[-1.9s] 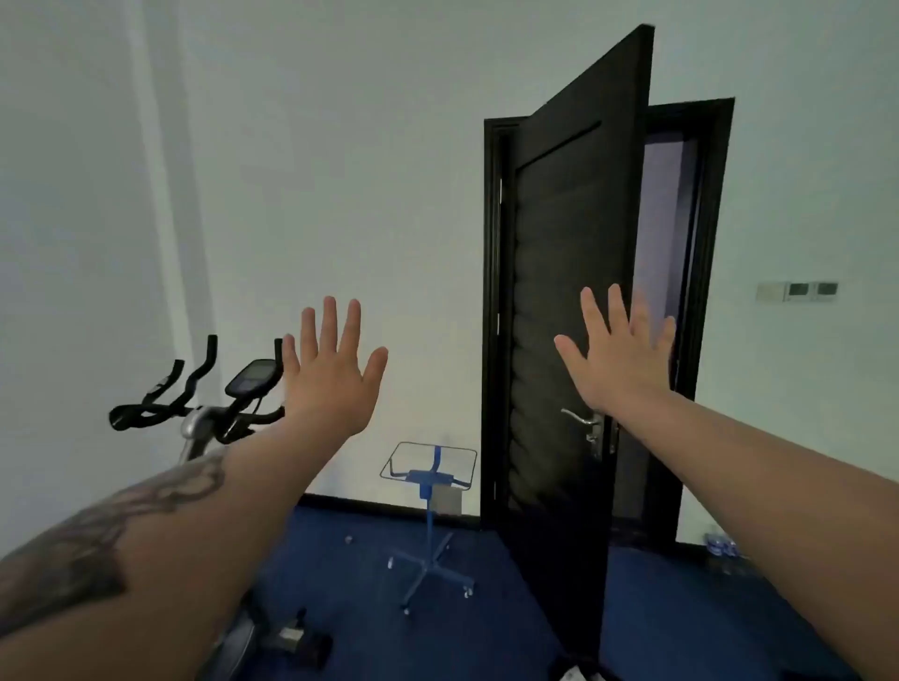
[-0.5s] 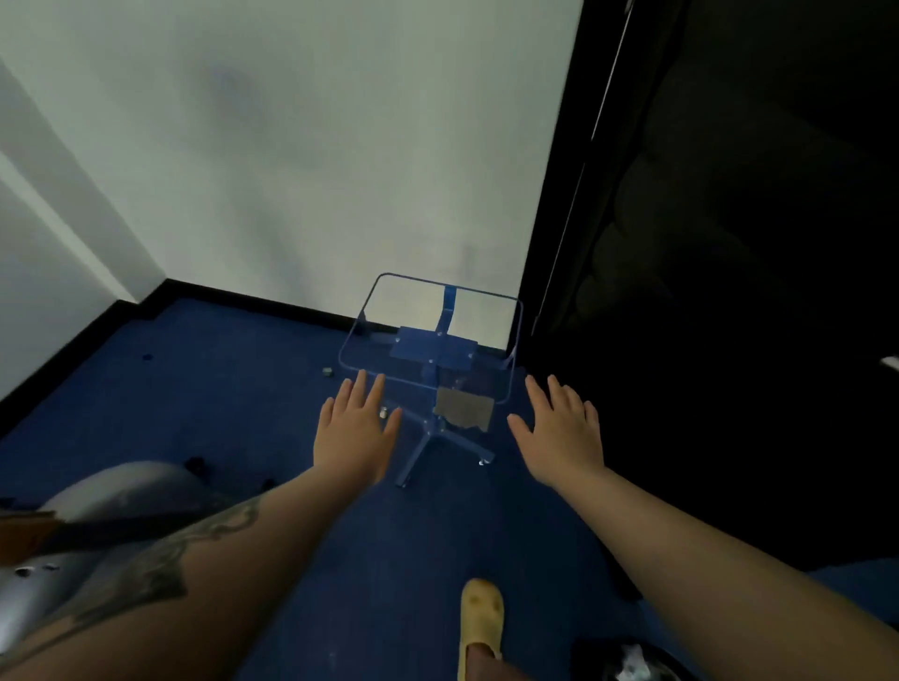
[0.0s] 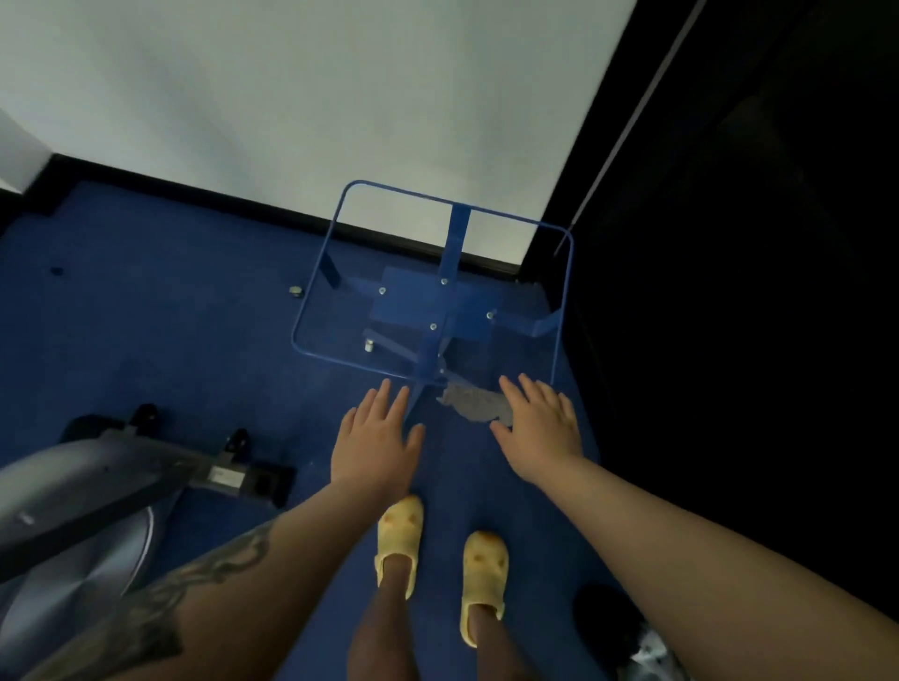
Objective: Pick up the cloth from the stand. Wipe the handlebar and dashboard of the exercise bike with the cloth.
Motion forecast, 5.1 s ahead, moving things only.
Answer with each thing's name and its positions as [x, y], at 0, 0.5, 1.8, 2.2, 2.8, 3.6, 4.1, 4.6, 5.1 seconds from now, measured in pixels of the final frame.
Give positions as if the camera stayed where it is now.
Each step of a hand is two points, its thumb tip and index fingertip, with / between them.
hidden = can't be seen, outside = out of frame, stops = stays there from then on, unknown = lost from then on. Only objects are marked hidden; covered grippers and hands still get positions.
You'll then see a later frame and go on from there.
right hand: [495, 414]/[505, 368] [501, 382]/[494, 384] unknown

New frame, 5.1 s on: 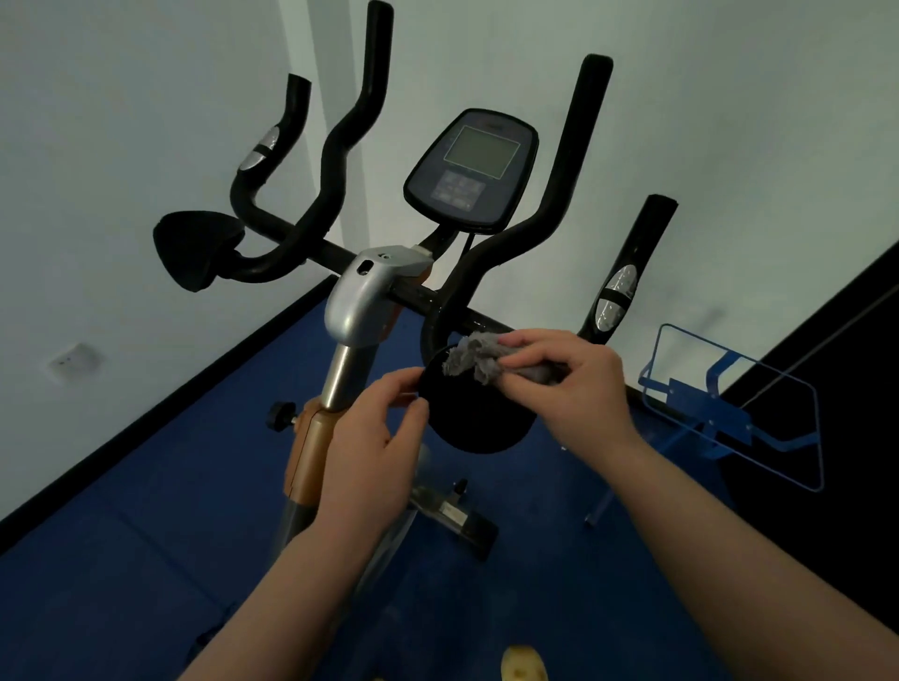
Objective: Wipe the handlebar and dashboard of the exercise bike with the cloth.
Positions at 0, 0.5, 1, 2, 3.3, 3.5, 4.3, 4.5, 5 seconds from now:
gray cloth: [485, 358] [464, 335] [477, 349] [489, 354] [567, 346] [546, 341] [494, 314] [506, 320] [502, 325]
left hand: [422, 398]/[432, 370] [425, 388]/[429, 377] [425, 388]/[429, 388] [433, 382]/[436, 366] [477, 357]/[475, 328] [473, 351]/[474, 334] [475, 323]/[472, 324] [483, 324]/[478, 327] [491, 330]/[485, 336]
right hand: [499, 376]/[499, 366] [473, 350]/[475, 332] [489, 387]/[483, 355] [490, 376]/[491, 356] [535, 354]/[548, 335] [539, 355]/[540, 336] [471, 326]/[469, 309] [485, 332]/[485, 318] [491, 331]/[486, 324]

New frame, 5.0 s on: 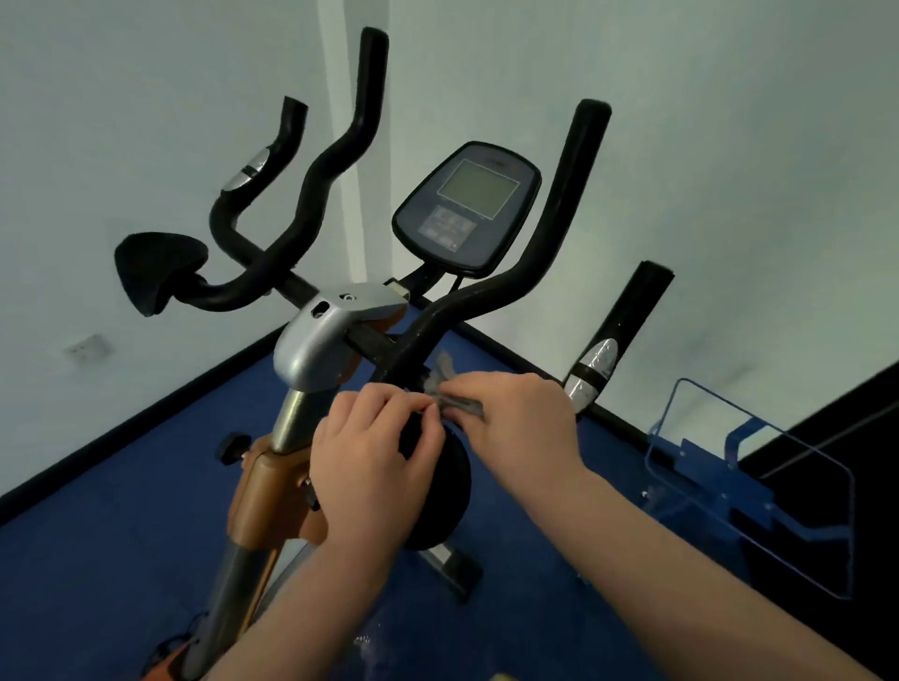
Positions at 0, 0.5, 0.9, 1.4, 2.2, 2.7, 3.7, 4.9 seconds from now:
gray cloth: [451, 395] [576, 371] [562, 361] [626, 314] [684, 317] [618, 386] [564, 371] [450, 377]
left hand: [431, 403]/[428, 406] [508, 379]/[502, 385] [509, 382]/[507, 390] [513, 382]/[511, 392] [514, 382]/[512, 391] [462, 421]/[458, 421] [455, 420]/[452, 418] [440, 411]/[438, 416]
right hand: [436, 401]/[435, 390] [571, 408]/[576, 383] [571, 389]/[571, 363] [617, 327]/[625, 305] [682, 276]/[692, 262] [611, 367]/[628, 355] [563, 360]/[547, 356] [426, 396]/[439, 378]

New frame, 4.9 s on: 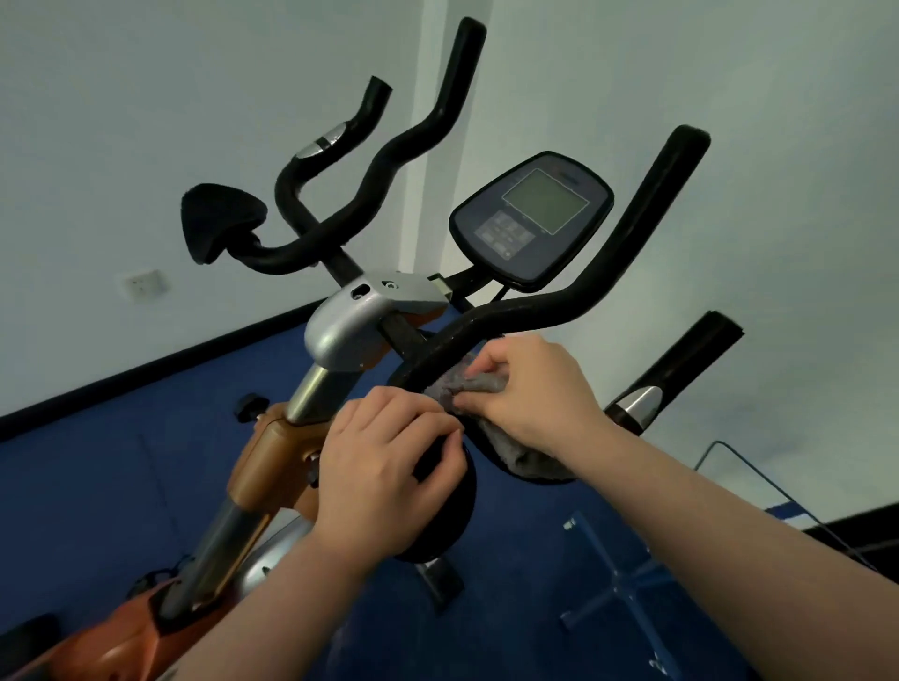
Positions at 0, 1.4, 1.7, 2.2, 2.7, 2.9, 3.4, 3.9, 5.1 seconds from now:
gray cloth: [475, 389] [415, 373] [426, 358] [405, 368] [455, 331] [514, 303] [465, 320] [591, 261] [711, 150]
left hand: [457, 422]/[454, 426] [378, 410]/[386, 416] [377, 407]/[390, 418] [378, 406]/[399, 414] [403, 400]/[415, 405] [428, 385]/[437, 387] [445, 386]/[445, 366] [500, 347]/[498, 319] [517, 365]/[509, 312]
right hand: [446, 402]/[463, 387] [417, 378]/[397, 367] [427, 361]/[417, 351] [412, 365]/[403, 354] [475, 338]/[465, 329] [524, 300]/[520, 290] [485, 316]/[473, 304] [603, 269]/[600, 255] [699, 116]/[688, 126]

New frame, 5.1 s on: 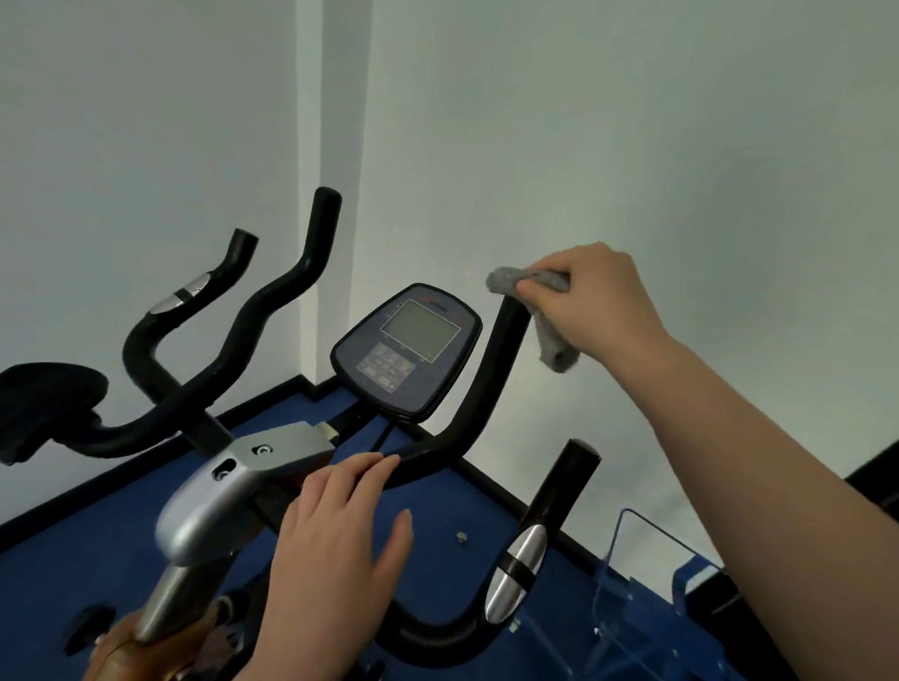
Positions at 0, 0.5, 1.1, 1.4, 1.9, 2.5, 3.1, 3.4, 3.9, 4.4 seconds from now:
gray cloth: [539, 306] [505, 393] [501, 402] [474, 335] [470, 335] [443, 409] [414, 452] [371, 477] [319, 516] [270, 471]
left hand: [406, 526]/[391, 468] [405, 518]/[390, 462] [405, 519]/[391, 461] [404, 522]/[388, 468] [407, 525]/[390, 469] [399, 515]/[388, 466] [321, 559]/[320, 517] [306, 557]/[310, 519] [249, 606]/[269, 577] [262, 607]/[274, 582]
right hand: [523, 282]/[518, 286] [509, 372]/[518, 401] [502, 374]/[509, 397] [486, 332]/[489, 326] [467, 338]/[483, 320] [437, 393]/[434, 385] [408, 438]/[409, 430] [355, 487]/[362, 468] [310, 514]/[318, 500] [269, 475]/[266, 460]

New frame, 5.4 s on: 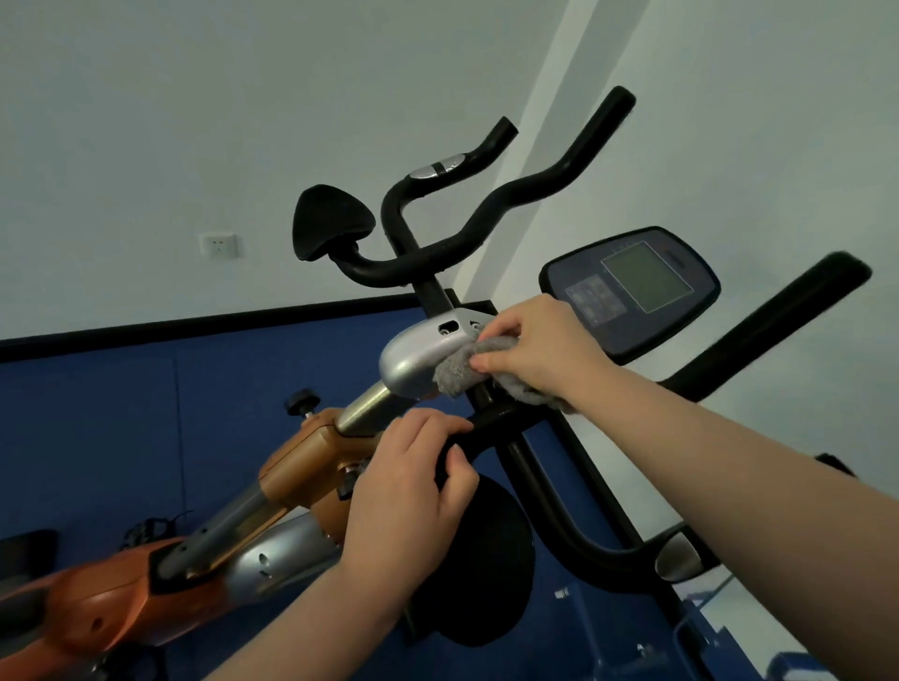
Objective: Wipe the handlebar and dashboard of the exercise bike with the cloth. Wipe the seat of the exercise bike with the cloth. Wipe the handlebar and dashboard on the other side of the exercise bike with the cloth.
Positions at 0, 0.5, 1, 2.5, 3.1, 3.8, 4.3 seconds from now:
gray cloth: [476, 368] [493, 352] [386, 598] hidden outside outside outside
left hand: [457, 448]/[473, 429] [469, 450]/[469, 432] outside unknown
right hand: [467, 361]/[469, 346] [488, 354]/[494, 344] [372, 628]/[388, 576] unknown

